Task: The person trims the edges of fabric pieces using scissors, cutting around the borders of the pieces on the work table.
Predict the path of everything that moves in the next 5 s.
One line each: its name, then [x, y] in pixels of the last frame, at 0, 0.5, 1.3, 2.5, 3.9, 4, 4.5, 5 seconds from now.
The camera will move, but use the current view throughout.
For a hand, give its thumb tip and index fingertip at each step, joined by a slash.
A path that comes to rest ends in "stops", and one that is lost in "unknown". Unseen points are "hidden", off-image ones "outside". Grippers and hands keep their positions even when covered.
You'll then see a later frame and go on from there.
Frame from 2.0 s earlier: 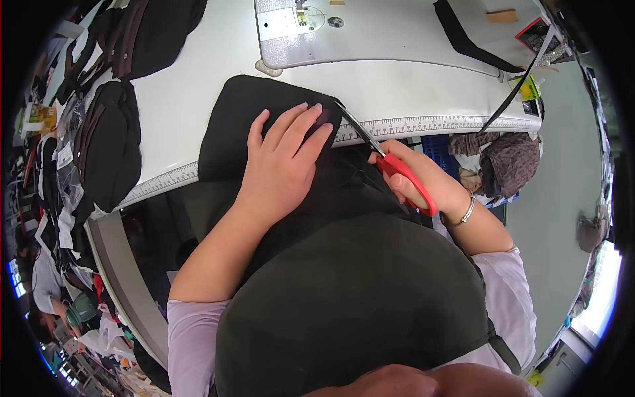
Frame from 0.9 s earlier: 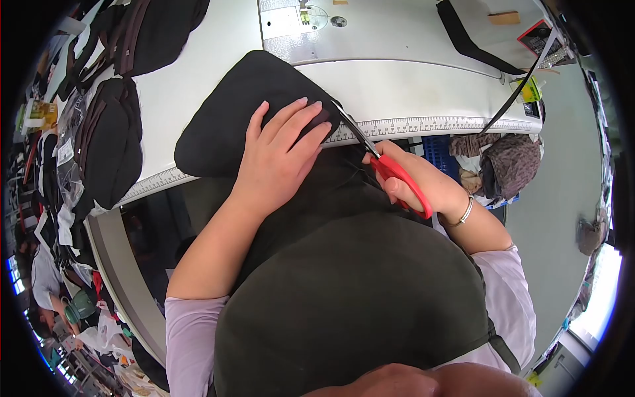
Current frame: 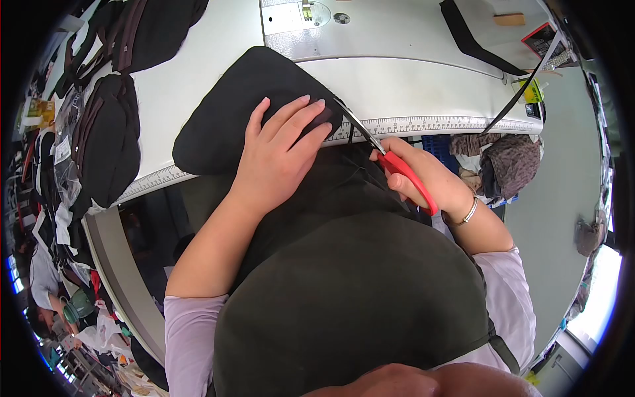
black fabric panel with brown zipper: [256, 117] [257, 116] [267, 127] [273, 130] [284, 130] [284, 130] [283, 132] [258, 113]
left hand: [309, 144]/[324, 128] [304, 142]/[320, 131] [319, 160]/[331, 153] [321, 167]/[333, 159] [321, 172]/[329, 171] [320, 171]/[329, 170] [322, 176]/[331, 175] [308, 144]/[315, 124]
right hand: [386, 182]/[375, 155] [397, 201]/[381, 167] [383, 199]/[378, 161] [382, 185]/[379, 173] [388, 171]/[362, 164] [391, 172]/[363, 165] [385, 172]/[361, 162] [416, 163]/[368, 155]

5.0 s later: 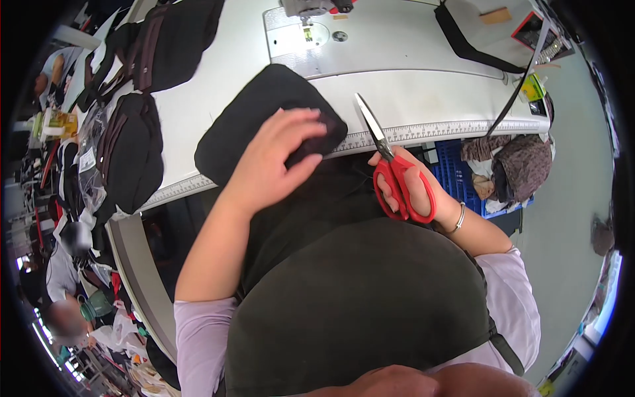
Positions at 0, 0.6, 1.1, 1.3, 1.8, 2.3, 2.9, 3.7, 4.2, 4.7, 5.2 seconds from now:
red-handled scissors: [391, 161] [374, 174] [393, 174] [400, 172] [400, 173] [411, 176] [392, 167] [399, 169] [397, 167] stops
black fabric panel with brown zipper: [268, 129] [118, 176] [118, 176] [118, 176] [268, 110] [295, 141] [299, 143] [305, 146] [307, 149] [301, 149] [301, 149]
left hand: [314, 156]/[319, 137] outside outside outside [310, 132]/[313, 92] [325, 155]/[342, 126] unknown
right hand: [410, 168]/[371, 164] [390, 176]/[356, 177] [409, 191]/[370, 173] [413, 192]/[378, 164] [406, 195]/[381, 167] [424, 187]/[393, 180] [394, 191]/[379, 170] [399, 190]/[386, 174] [397, 185]/[386, 171] [400, 189]/[387, 172] [395, 188]/[387, 163]

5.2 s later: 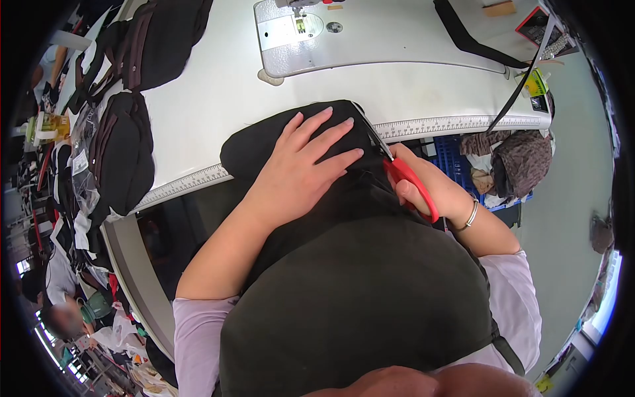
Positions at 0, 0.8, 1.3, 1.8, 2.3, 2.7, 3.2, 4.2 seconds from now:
red-handled scissors: [395, 162] [403, 164] [404, 164] [402, 161] [407, 163] [413, 171] [406, 171] [392, 159]
black fabric panel with brown zipper: [294, 146] [295, 146] [292, 144] [289, 142] [284, 136] [275, 140] [272, 138] [263, 130]
right hand: [393, 188]/[384, 160] [404, 188]/[393, 165] [407, 196]/[391, 163] [402, 196]/[393, 160] [408, 188]/[396, 169] [420, 203]/[398, 179] [417, 193]/[391, 179] [390, 193]/[385, 157]

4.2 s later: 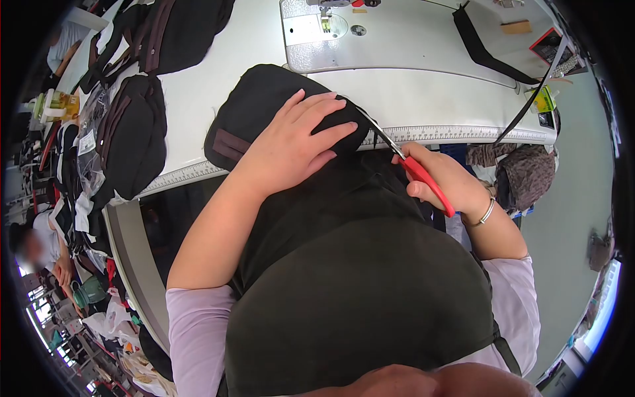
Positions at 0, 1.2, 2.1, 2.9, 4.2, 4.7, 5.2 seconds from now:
red-handled scissors: [407, 162] [407, 160] [401, 156] [393, 159] [419, 152] [384, 97] [393, 101]
black fabric panel with brown zipper: [286, 122] [285, 116] [284, 116] [286, 116] [253, 108] [240, 92] [241, 90]
left hand: [328, 151]/[352, 126] [319, 143]/[349, 125] [324, 144]/[342, 122] [326, 149]/[341, 125] [288, 121]/[302, 101] [266, 110]/[275, 96] [270, 112]/[269, 100]
right hand: [405, 192]/[399, 160] [408, 194]/[400, 159] [398, 184]/[394, 158] [385, 178]/[385, 163] [422, 183]/[408, 129] [388, 106]/[380, 86] [400, 109]/[400, 90]

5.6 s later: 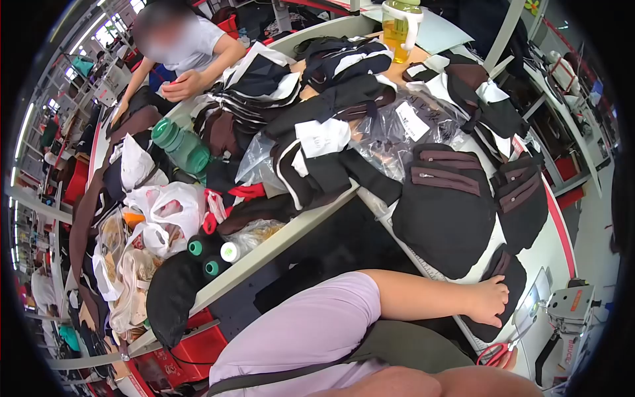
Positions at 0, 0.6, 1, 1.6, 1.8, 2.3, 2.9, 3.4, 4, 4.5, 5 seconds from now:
red-handled scissors: [504, 347] [504, 346] [506, 348] [486, 382] stops
black fabric panel with brown zipper: [495, 294] [493, 293] [493, 296] [491, 324] [488, 320] [485, 331] [482, 333] [482, 333] [481, 338] stops
left hand: [494, 327]/[492, 315] [485, 324]/[492, 314] [477, 320]/[491, 315] [472, 348]/[497, 337] [470, 343]/[497, 333] [470, 350]/[492, 347] [464, 359]/[489, 354] [464, 359]/[489, 355] [463, 363]/[487, 359] [462, 363]/[486, 360] [461, 367]/[484, 364]
right hand: [507, 355]/[511, 348] [507, 354]/[504, 347] [508, 355]/[509, 343] [477, 393]/[483, 369] [482, 395]/[479, 371] [488, 393]/[473, 379] [482, 390]/[477, 368] [477, 390]/[476, 372] [485, 390]/[475, 373] stops

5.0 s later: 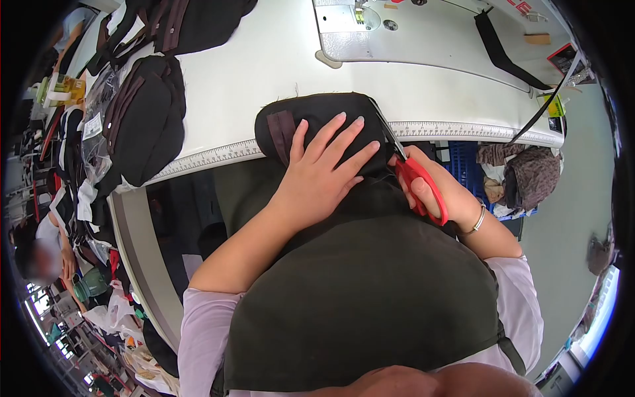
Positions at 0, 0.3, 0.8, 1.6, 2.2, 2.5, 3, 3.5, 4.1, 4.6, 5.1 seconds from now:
red-handled scissors: [408, 163] [409, 163] [413, 163] [418, 167] [413, 158] [414, 158] [419, 160] [422, 166] [412, 157] [415, 156] [419, 166]
black fabric panel with brown zipper: [322, 135] [320, 134] [317, 133] [310, 123] [312, 126] [313, 128] [308, 122] [305, 120] [304, 118] [303, 118] [293, 122]
right hand: [410, 182]/[392, 165] [409, 181]/[394, 165] [413, 179]/[400, 165] [430, 188]/[402, 173] [416, 177]/[399, 163] [418, 175]/[401, 162] [421, 181]/[407, 165] [436, 190]/[409, 173] [418, 182]/[401, 162] [420, 177]/[405, 160] [423, 196]/[409, 169]

